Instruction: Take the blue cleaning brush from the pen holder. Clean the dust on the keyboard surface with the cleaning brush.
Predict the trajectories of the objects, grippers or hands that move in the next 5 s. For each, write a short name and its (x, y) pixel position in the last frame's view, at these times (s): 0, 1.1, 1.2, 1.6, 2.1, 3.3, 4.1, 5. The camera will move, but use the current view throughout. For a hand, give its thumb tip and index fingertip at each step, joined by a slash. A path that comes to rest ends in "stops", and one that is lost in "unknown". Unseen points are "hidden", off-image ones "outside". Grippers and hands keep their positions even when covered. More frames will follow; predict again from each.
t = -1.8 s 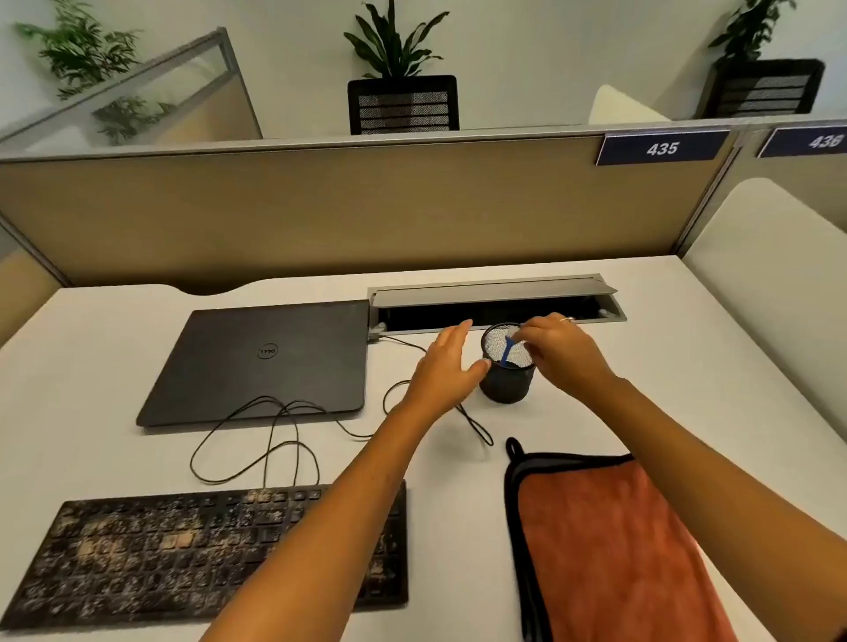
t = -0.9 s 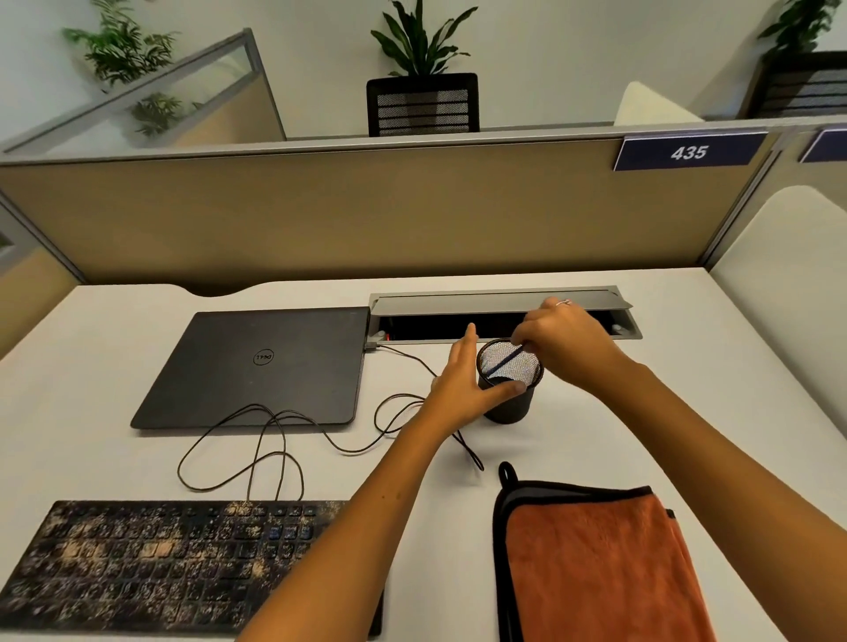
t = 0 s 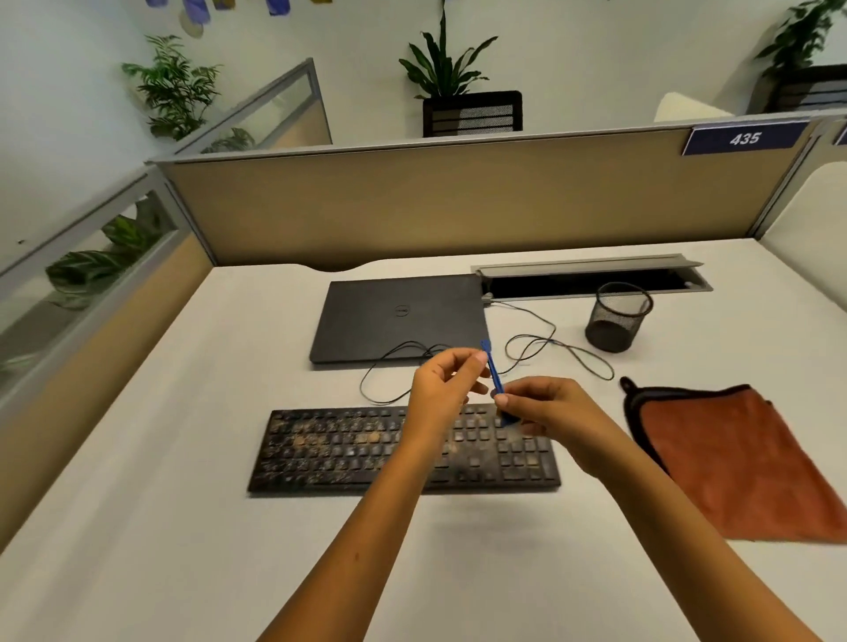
small blue cleaning brush: (496, 380) (393, 411) (391, 405) (346, 401) (265, 397) (243, 431) (230, 463) (228, 469)
left hand: (481, 356)/(488, 358) (237, 485)/(240, 465) (237, 481)/(240, 459) (237, 481)/(238, 454) (228, 478)/(238, 453) (221, 469)/(234, 442) stops
right hand: (495, 398)/(492, 396) (385, 409)/(384, 409) (385, 402)/(382, 402) (341, 404)/(339, 400) (262, 392)/(263, 393) (241, 421)/(249, 431) (222, 455)/(238, 465) (219, 464)/(234, 467)

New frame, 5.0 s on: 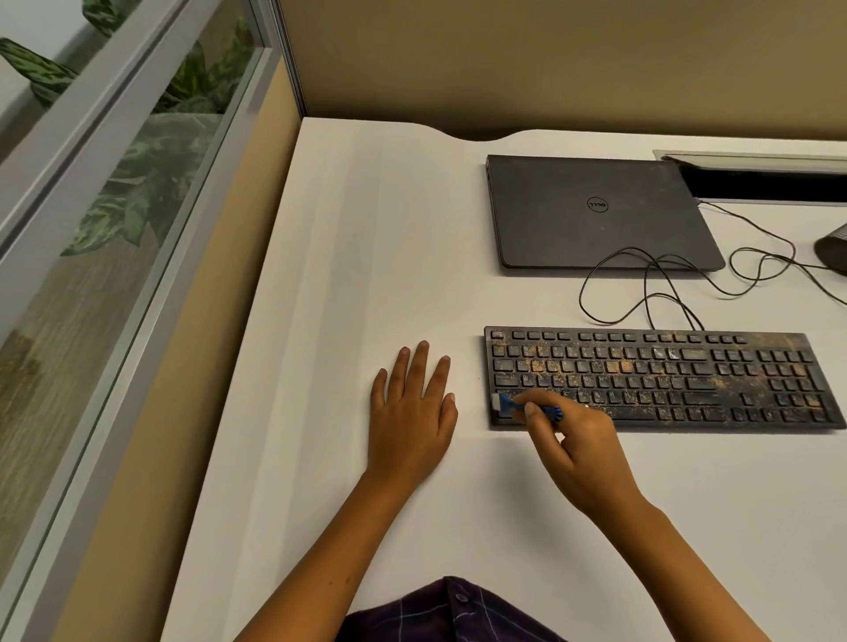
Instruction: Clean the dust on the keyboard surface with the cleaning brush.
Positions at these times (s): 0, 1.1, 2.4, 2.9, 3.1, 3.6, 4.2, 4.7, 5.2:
small blue cleaning brush: (525, 408) (515, 319) (542, 313) (529, 321) (536, 315) (540, 313) (532, 322) (541, 311) (553, 312)
left hand: (446, 394)/(438, 361) (444, 396)/(438, 362) (438, 366)/(434, 337) stops
right hand: (532, 406)/(513, 402) (519, 312)/(509, 318) (544, 307)/(533, 314) (535, 311)/(523, 327) (538, 310)/(528, 325) (541, 305)/(530, 321) (529, 303)/(524, 325) (540, 294)/(528, 312) (554, 302)/(534, 318)

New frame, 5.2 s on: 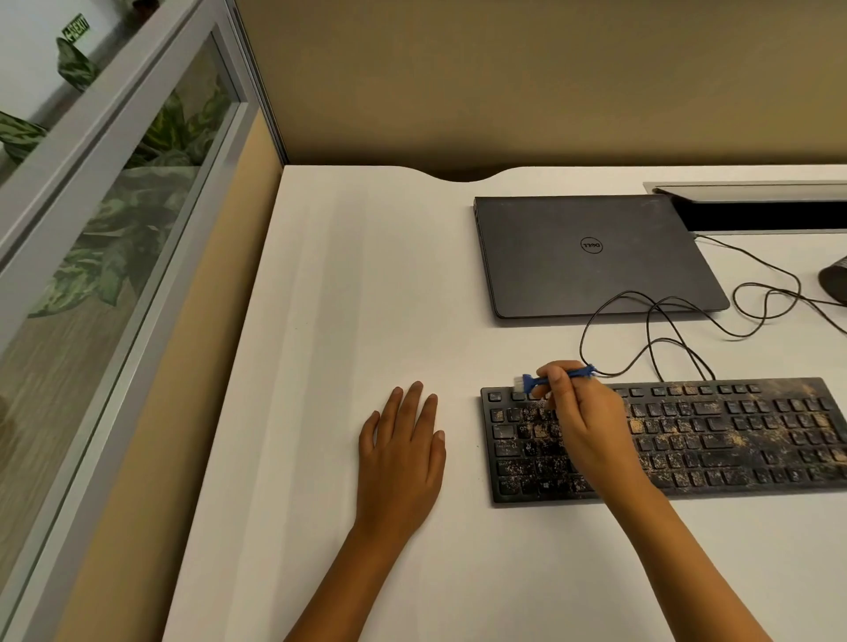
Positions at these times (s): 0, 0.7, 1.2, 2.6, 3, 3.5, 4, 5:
small blue cleaning brush: (553, 379) (543, 373) (560, 372) (554, 386) (567, 382) (579, 371) (579, 386) (597, 378)
right hand: (554, 369)/(534, 384) (544, 362)/(531, 377) (556, 363)/(545, 382) (549, 379)/(542, 397) (562, 372)/(557, 393) (573, 367)/(559, 385) (576, 374)/(566, 392) (598, 365)/(581, 383)

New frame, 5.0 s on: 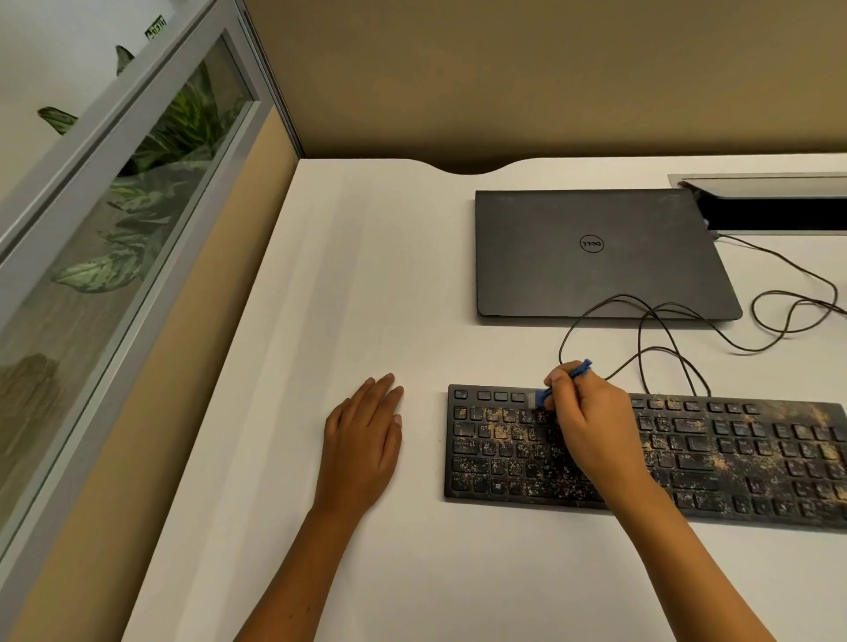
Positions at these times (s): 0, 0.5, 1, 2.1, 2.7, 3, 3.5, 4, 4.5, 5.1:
small blue cleaning brush: (560, 384) (553, 384) (566, 384) (581, 388) (597, 382) (593, 383) (588, 391) (611, 383) (602, 394) (606, 390)
right hand: (561, 371)/(545, 388) (550, 378)/(540, 397) (563, 376)/(548, 395) (576, 386)/(562, 401) (589, 376)/(576, 396) (589, 375)/(577, 392) (591, 378)/(579, 396) (610, 377)/(592, 392) (600, 377)/(585, 396) (607, 375)/(597, 395)

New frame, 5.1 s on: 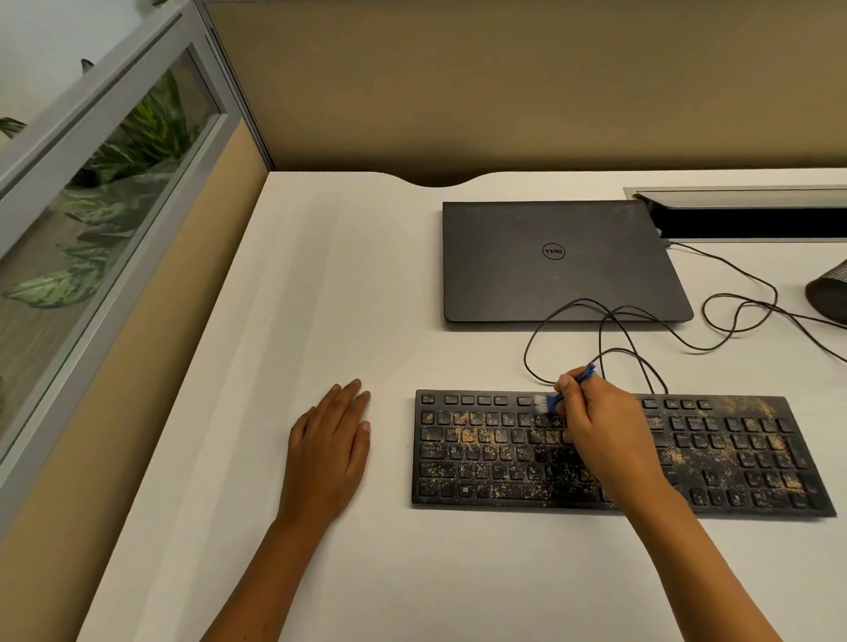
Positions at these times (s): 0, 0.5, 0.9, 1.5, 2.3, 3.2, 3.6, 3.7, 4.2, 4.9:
small blue cleaning brush: (566, 389) (584, 381) (576, 375) (585, 385) (572, 387) (582, 394) (586, 393) (605, 385) (596, 382) (593, 390)
right hand: (566, 375)/(559, 395) (584, 373)/(569, 390) (571, 371)/(560, 385) (582, 374)/(569, 391) (570, 380)/(557, 391) (582, 377)/(573, 398) (589, 379)/(574, 394) (603, 372)/(589, 391) (590, 375)/(581, 391) (592, 381)/(580, 391)

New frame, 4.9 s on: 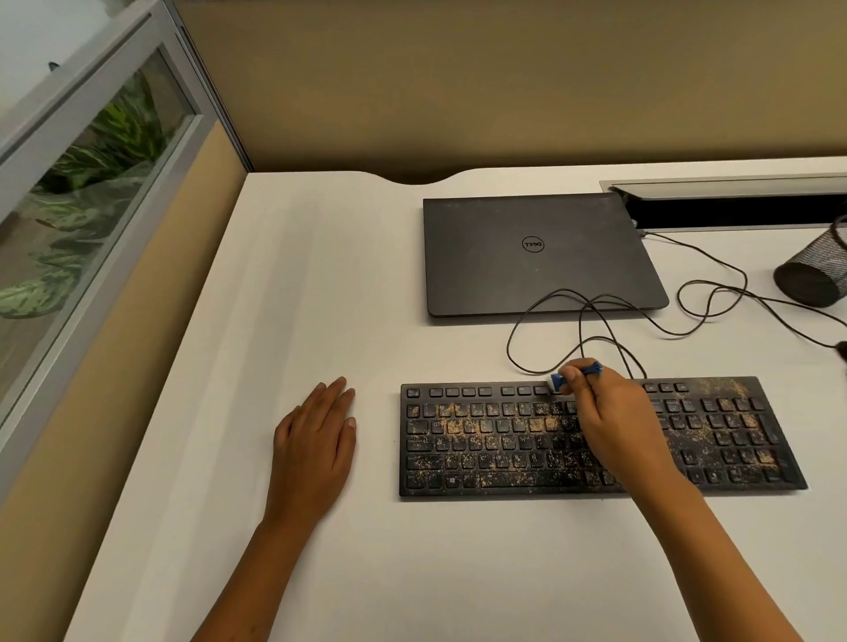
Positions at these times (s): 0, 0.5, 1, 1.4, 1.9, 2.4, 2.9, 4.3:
small blue cleaning brush: (573, 376) (581, 379) (595, 377) (597, 374) (606, 370) (598, 381) (615, 369) (601, 373)
right hand: (571, 367)/(561, 378) (581, 370)/(574, 383) (592, 370)/(581, 380) (594, 366)/(586, 382) (599, 366)/(588, 381) (595, 369)/(584, 386) (610, 363)/(595, 380) (594, 365)/(582, 380)

